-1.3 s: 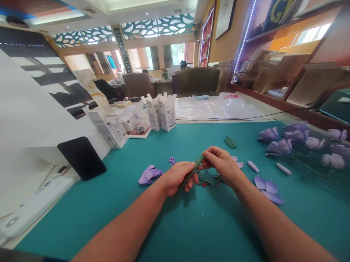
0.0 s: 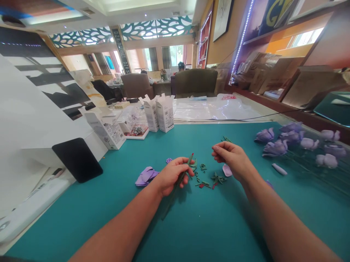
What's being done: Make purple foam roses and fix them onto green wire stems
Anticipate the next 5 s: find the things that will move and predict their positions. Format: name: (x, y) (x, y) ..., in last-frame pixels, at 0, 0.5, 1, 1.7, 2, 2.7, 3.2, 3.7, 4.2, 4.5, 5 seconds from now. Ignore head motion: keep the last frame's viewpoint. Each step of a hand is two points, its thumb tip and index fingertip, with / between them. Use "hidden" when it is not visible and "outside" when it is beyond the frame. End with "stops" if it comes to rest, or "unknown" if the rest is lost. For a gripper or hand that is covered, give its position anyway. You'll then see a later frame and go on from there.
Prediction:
green flower stem: (180, 180) (170, 178) (171, 179) (179, 172) (183, 172) (192, 167) (194, 168) (195, 169) (195, 169) (195, 168) (191, 163)
left hand: (191, 168)/(195, 163) (182, 159)/(183, 150) (184, 161)/(185, 152) (187, 165)/(189, 155) (190, 166)/(193, 160) (194, 172)/(197, 167) (194, 174)/(198, 168) (194, 175)/(200, 169) (194, 175)/(201, 170) (194, 175)/(202, 172) (189, 170)/(193, 160)
right hand: (211, 146)/(213, 151) (210, 152)/(211, 157) (223, 170)/(219, 172) (210, 180)/(208, 181) (207, 182)/(206, 182) (205, 161)/(203, 162) (203, 162)/(201, 163) (203, 163)/(202, 165) (202, 164)/(201, 166) (201, 165)/(200, 167) (207, 155)/(202, 157)

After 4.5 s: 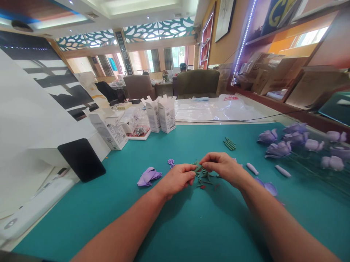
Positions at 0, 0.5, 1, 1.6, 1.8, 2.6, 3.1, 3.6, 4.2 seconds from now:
green flower stem: (197, 169) (192, 164) (190, 162) (190, 164) (189, 164) (190, 164) (192, 165) (195, 166) (195, 166)
left hand: (195, 176)/(204, 173) (191, 171)/(194, 161) (187, 170)/(192, 160) (188, 171)/(192, 161) (188, 172)/(193, 161) (189, 168)/(194, 161) (190, 172)/(195, 164) (193, 171)/(197, 165) (192, 171)/(198, 165)
right hand: (203, 166)/(201, 167) (209, 156)/(203, 158) (207, 165)/(196, 165) (206, 176)/(203, 180) (202, 183)/(200, 187) (202, 176)/(200, 179) (202, 158)/(204, 158) stops

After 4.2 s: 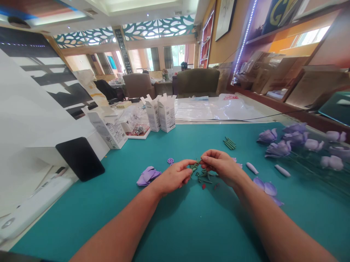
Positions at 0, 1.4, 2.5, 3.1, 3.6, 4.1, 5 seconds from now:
right hand: (200, 157)/(203, 160) (201, 159)/(204, 162) (200, 161)/(203, 163) (202, 155)/(200, 159) (202, 172)/(198, 173) (205, 168)/(202, 169) (200, 164)/(199, 162)

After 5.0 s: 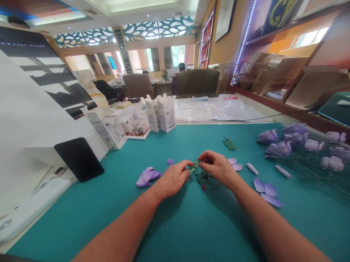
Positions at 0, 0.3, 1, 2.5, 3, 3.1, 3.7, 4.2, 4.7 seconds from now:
green flower stem: (192, 167) (193, 166) (189, 166) (187, 162) (190, 166) stops
left hand: (189, 171)/(196, 168) (188, 171)/(195, 168) (188, 171)/(194, 165) (185, 166)/(190, 160) (188, 170)/(193, 165) stops
right hand: (200, 164)/(199, 162) (199, 164)/(198, 162) (195, 166)/(188, 164) (201, 162)/(189, 157) (200, 171)/(199, 175) (200, 172)/(199, 176) (201, 173)/(200, 176) (197, 162)/(199, 165) (194, 164)/(197, 166)

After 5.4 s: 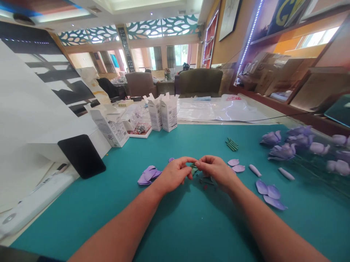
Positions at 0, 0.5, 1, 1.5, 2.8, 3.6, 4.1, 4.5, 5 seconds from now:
right hand: (195, 163)/(200, 168) (200, 173)/(199, 177) (200, 173)/(199, 177) (202, 164)/(203, 166) (196, 162)/(200, 167) (212, 152)/(210, 157) (224, 165)/(220, 167) (208, 163)/(200, 162) (207, 168)/(199, 168)

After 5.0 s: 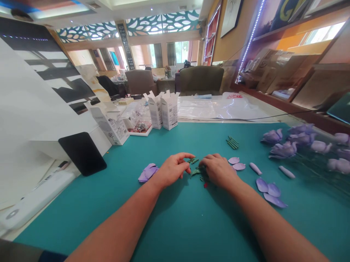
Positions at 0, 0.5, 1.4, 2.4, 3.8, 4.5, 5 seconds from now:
right hand: (207, 166)/(199, 166) (201, 164)/(198, 167) (203, 167)/(201, 169) (207, 167)/(203, 169) (202, 157)/(203, 157) stops

